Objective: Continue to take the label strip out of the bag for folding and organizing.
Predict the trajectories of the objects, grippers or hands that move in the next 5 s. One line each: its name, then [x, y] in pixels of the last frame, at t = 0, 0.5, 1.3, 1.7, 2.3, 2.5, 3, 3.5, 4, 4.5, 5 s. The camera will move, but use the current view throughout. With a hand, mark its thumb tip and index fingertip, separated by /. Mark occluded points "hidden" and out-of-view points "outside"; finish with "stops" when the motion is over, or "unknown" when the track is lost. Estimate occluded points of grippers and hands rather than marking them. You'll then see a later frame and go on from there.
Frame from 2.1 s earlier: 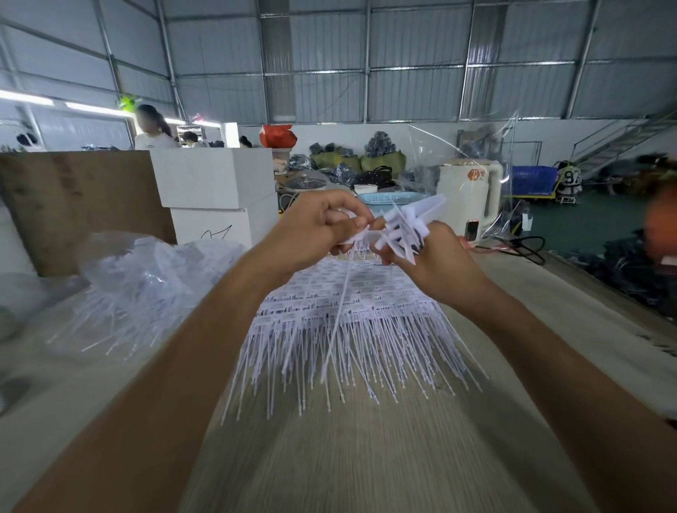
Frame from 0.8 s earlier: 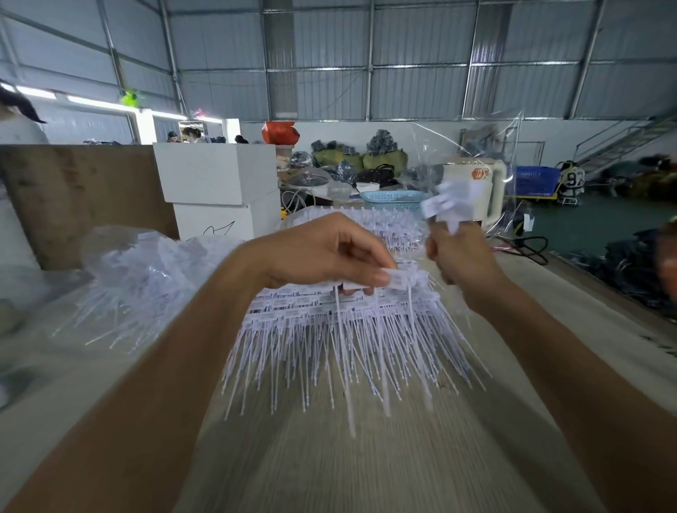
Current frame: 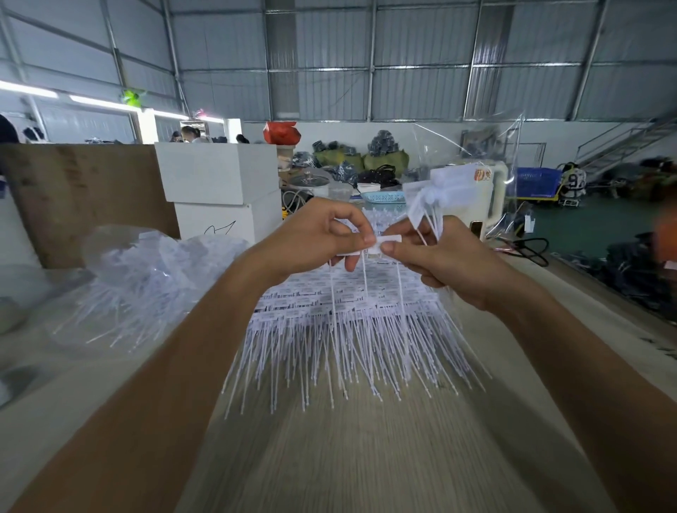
bunch of white string tags: [439, 196] [428, 200] [426, 208] [413, 226] [458, 211] [449, 205] [412, 216] [405, 229] [408, 220] [402, 225] [409, 227]
white label strip with strings: [376, 244] [367, 237] [367, 228] [367, 229] [386, 250] [383, 252] [368, 244] [364, 245] [377, 249] hidden hidden
left hand: [375, 239]/[371, 243] [370, 224]/[362, 241] [368, 234]/[373, 234] [369, 236]/[362, 235] [375, 255]/[383, 249] [369, 253]/[378, 250] [365, 219]/[380, 232] [373, 230]/[374, 236] [374, 252]/[380, 249] [376, 248]/[373, 251] [380, 237]/[381, 233]
right hand: [384, 245]/[387, 245] [383, 245]/[383, 237] [408, 237]/[405, 253] [408, 240]/[410, 270] [428, 230]/[420, 251] [398, 227]/[392, 245] [369, 253]/[376, 238] [384, 243]/[382, 236] [380, 260]/[385, 255] [380, 254]/[387, 257] [379, 261]/[376, 273]

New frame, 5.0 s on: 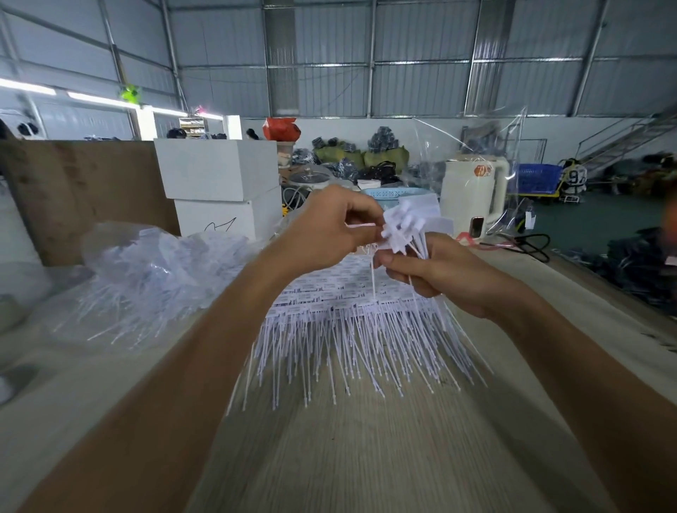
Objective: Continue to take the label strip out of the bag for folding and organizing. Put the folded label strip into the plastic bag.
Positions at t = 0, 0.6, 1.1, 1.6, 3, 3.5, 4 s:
bunch of white string tags: [410, 222] [484, 189] [472, 180] [250, 179] [154, 247] hidden hidden
clear plastic bag of tags: [153, 280] [153, 280] [153, 280] [153, 280] [159, 265] [149, 258] [172, 259]
left hand: [380, 232]/[382, 229] [418, 236]/[409, 235] [432, 260]/[435, 275] [230, 228]/[238, 258] [137, 274]/[143, 281] unknown
right hand: [379, 256]/[377, 268] [436, 186]/[426, 210] [429, 196]/[419, 224] [324, 266]/[319, 266] [160, 195]/[168, 224] [157, 208]/[144, 217] [161, 204]/[163, 188]

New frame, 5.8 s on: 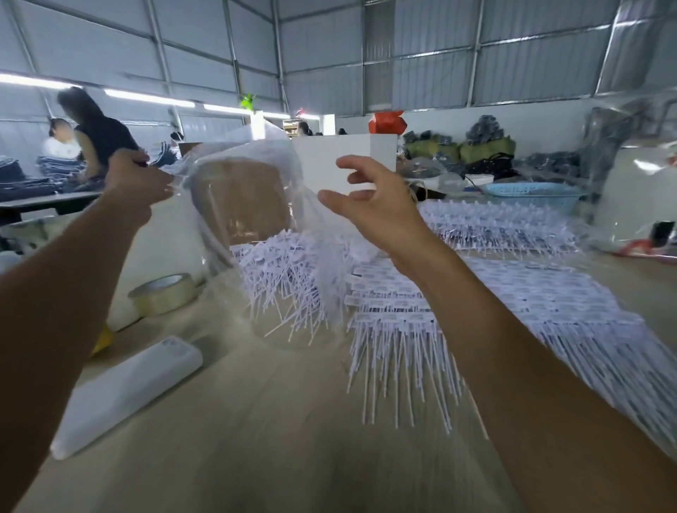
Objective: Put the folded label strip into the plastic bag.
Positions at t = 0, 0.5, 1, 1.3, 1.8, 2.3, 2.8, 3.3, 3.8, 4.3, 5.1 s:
clear plastic bag of tags: hidden [261, 223] [275, 279] stops
white label strip with strings: hidden hidden hidden hidden hidden [528, 314] [549, 316] [557, 277] [564, 211] [596, 221] [595, 192]
right hand: [320, 192]/[338, 162] [366, 208]/[352, 193] [423, 328]/[400, 303] [582, 295]/[574, 294] [606, 308]/[604, 310] [601, 315]/[611, 301] [635, 306]/[631, 307] [671, 262]/[668, 265] outside [650, 248]/[624, 238] [629, 200]/[609, 181]

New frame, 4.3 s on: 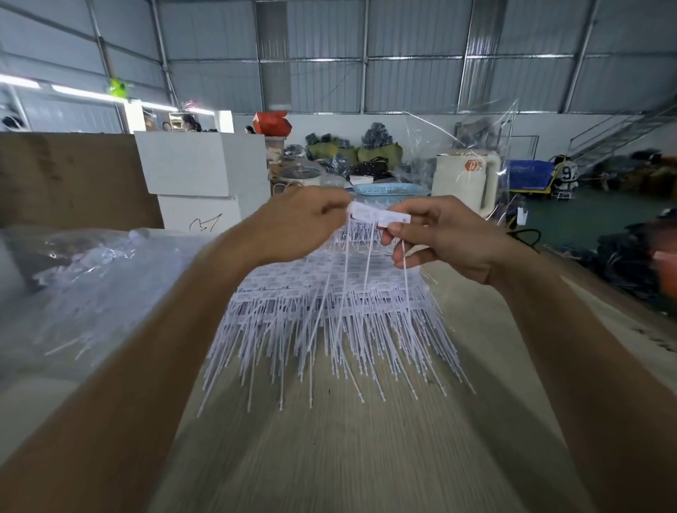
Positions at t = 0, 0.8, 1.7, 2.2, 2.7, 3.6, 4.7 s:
white label strip with strings: [358, 212] [349, 187] [357, 206] [371, 203] [384, 190] [360, 202] [354, 198]
small bunch of white string tags: hidden hidden hidden hidden [452, 184] [444, 128] [393, 163]
left hand: [347, 206]/[354, 219] [338, 166]/[329, 197] [359, 189]/[345, 214] [372, 191]/[358, 211] [387, 178]/[378, 202] [360, 210]/[372, 191] [348, 183]/[351, 210]
right hand: [392, 231]/[379, 225] [369, 194]/[359, 179] [371, 201]/[371, 215] [380, 176]/[380, 186] [437, 175]/[431, 181] [446, 133]/[434, 117] [378, 187]/[374, 184]

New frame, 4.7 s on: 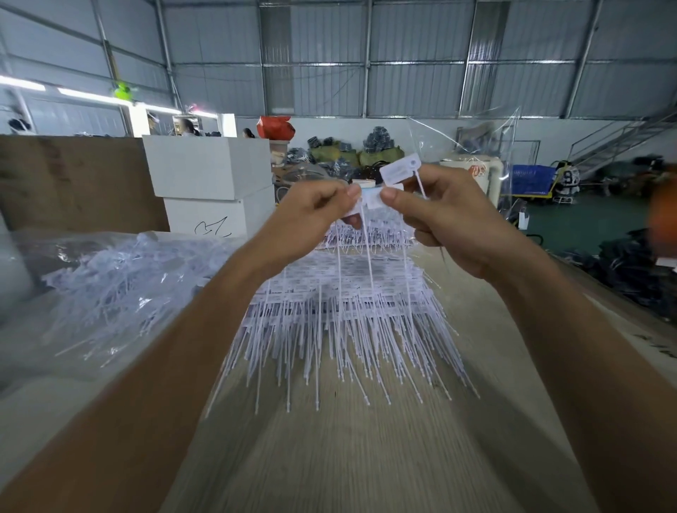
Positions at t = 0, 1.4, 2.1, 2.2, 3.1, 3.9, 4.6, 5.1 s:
white label strip with strings: [362, 204] [373, 199] [377, 220] [375, 219] [363, 212] [356, 211] [380, 231] [363, 226]
small bunch of white string tags: [401, 170] [396, 177] [426, 190] [424, 186] [402, 182] [398, 188] [445, 214] [423, 192]
left hand: [357, 190]/[359, 216] [373, 194]/[359, 216] [380, 220]/[389, 214] [370, 218]/[381, 209] [360, 192]/[347, 222] [361, 210]/[353, 224] [376, 229]/[384, 230] [357, 228]/[376, 216]
right hand: [386, 193]/[382, 190] [380, 199]/[384, 205] [417, 184]/[418, 205] [413, 185]/[412, 199] [381, 215]/[375, 199] [377, 209]/[376, 204] [429, 225]/[429, 237] [403, 214]/[406, 199]

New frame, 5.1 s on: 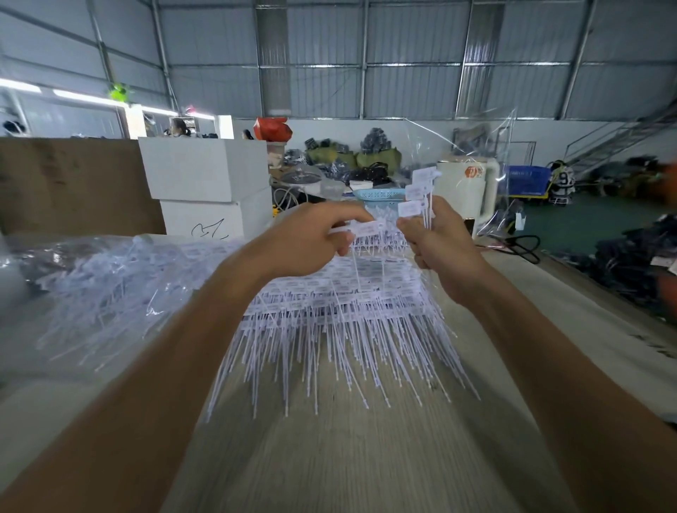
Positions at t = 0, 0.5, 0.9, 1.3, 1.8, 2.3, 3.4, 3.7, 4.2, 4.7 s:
white label strip with strings: [360, 228] [356, 225] [363, 221] [359, 218] [355, 217] [346, 218] [363, 200] [362, 201] [358, 171] [364, 172]
small bunch of white string tags: [420, 194] [439, 181] [425, 203] [413, 202] [400, 211] [377, 229] [485, 187] [405, 186] [429, 170] [437, 167]
left hand: [353, 231]/[373, 218] [352, 229]/[369, 219] [357, 227]/[353, 216] [350, 219]/[360, 211] [351, 200]/[356, 205] [351, 197]/[358, 205] [363, 206]/[374, 195] [357, 202]/[361, 179] [350, 165]/[353, 166] [358, 158]/[351, 183]
right hand: [400, 216]/[402, 201] [412, 197]/[396, 198] [402, 208]/[388, 220] [385, 202]/[393, 228] [366, 220]/[367, 226] [381, 229]/[361, 227] [446, 190]/[432, 203] [366, 203]/[364, 217] [387, 177]/[377, 197] [387, 177]/[386, 186]

